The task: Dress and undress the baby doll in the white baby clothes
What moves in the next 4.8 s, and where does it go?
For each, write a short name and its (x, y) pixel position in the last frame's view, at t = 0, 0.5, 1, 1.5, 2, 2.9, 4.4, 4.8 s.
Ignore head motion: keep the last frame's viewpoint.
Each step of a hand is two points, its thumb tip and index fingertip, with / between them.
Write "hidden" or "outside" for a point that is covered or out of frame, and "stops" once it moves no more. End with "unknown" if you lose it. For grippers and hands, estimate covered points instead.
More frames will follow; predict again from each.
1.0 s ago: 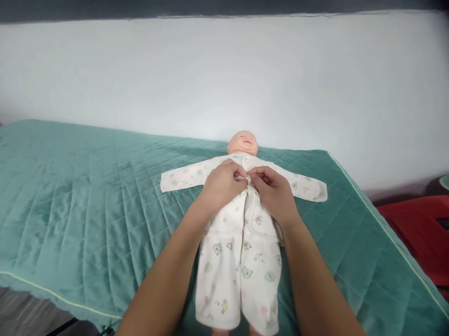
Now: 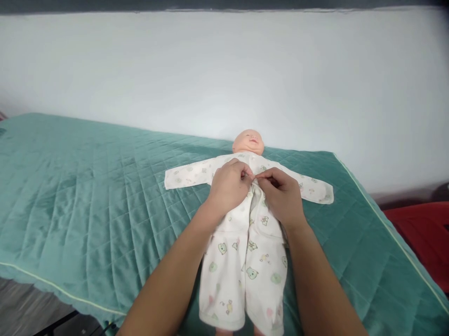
left hand: (250, 176)/(251, 181) (247, 174)/(250, 177) (246, 174)/(257, 174) (245, 174)/(253, 172) (246, 180)/(247, 184) (252, 198)/(250, 201) (253, 197)/(249, 196) (252, 198)/(247, 192)
right hand: (263, 183)/(257, 182) (260, 184)/(254, 184) (252, 191)/(259, 189) (266, 199)/(273, 204) (261, 197)/(267, 206) (256, 200)/(257, 201) (255, 209)/(254, 202) (256, 194)/(254, 196)

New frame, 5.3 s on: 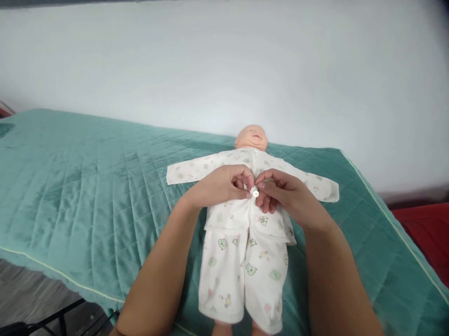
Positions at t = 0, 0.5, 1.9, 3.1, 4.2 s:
left hand: (250, 196)/(249, 191) (251, 180)/(254, 176) (241, 169)/(251, 170) (219, 160)/(225, 160) (176, 184)/(178, 166)
right hand: (259, 186)/(257, 188) (272, 169)/(273, 167) (247, 157)/(253, 159) (257, 155)/(254, 154) (307, 196)/(314, 180)

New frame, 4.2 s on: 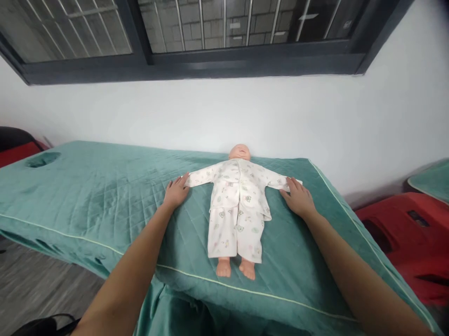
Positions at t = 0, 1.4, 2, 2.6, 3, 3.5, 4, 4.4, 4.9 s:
left hand: (187, 186)/(188, 174) (182, 178)/(180, 167) (183, 201)/(187, 194) (212, 256)/(216, 252) (208, 261)/(209, 263) (209, 268)/(211, 261) (234, 259)/(243, 251) (236, 254)/(241, 250) (232, 264)/(237, 265)
right hand: (281, 189)/(287, 178) (235, 211)/(229, 211) (268, 240)/(267, 227) (241, 265)/(233, 254) (239, 258)/(232, 262) (243, 268)/(236, 275) (262, 264)/(255, 252) (262, 270)/(257, 272) (273, 279)/(268, 282)

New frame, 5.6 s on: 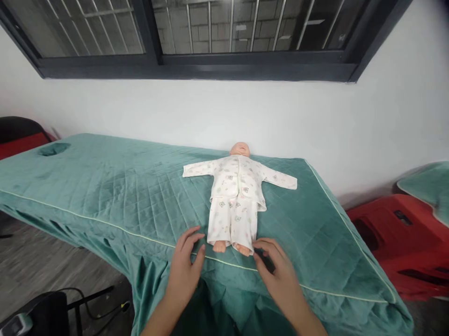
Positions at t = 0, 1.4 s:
left hand: (201, 246)/(204, 238) (217, 166)/(223, 168)
right hand: (258, 256)/(252, 250) (257, 174)/(254, 173)

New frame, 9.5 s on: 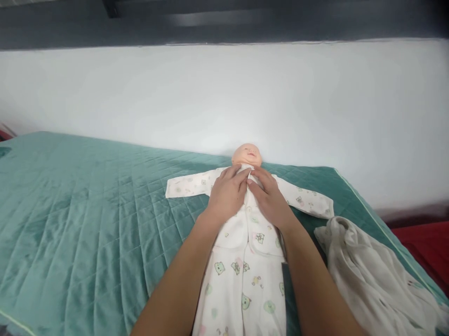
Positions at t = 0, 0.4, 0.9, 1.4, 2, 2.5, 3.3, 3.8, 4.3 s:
white printed baby shirt: (247, 207) (248, 206) (248, 207) (246, 208) (248, 208) (248, 208) (245, 192) (246, 196) (239, 198)
left hand: (245, 181)/(252, 171) (244, 180)/(251, 173) (251, 184)/(254, 185) (252, 200)/(252, 203) (258, 209)/(252, 206) (262, 207)/(254, 204) (207, 171)/(207, 173) (212, 181)/(216, 174) (194, 183)/(193, 179)
right hand: (250, 181)/(247, 173) (251, 179)/(248, 170) (259, 174)/(250, 170) (266, 174)/(263, 166) (267, 172)/(266, 164) (269, 173)/(268, 165) unknown

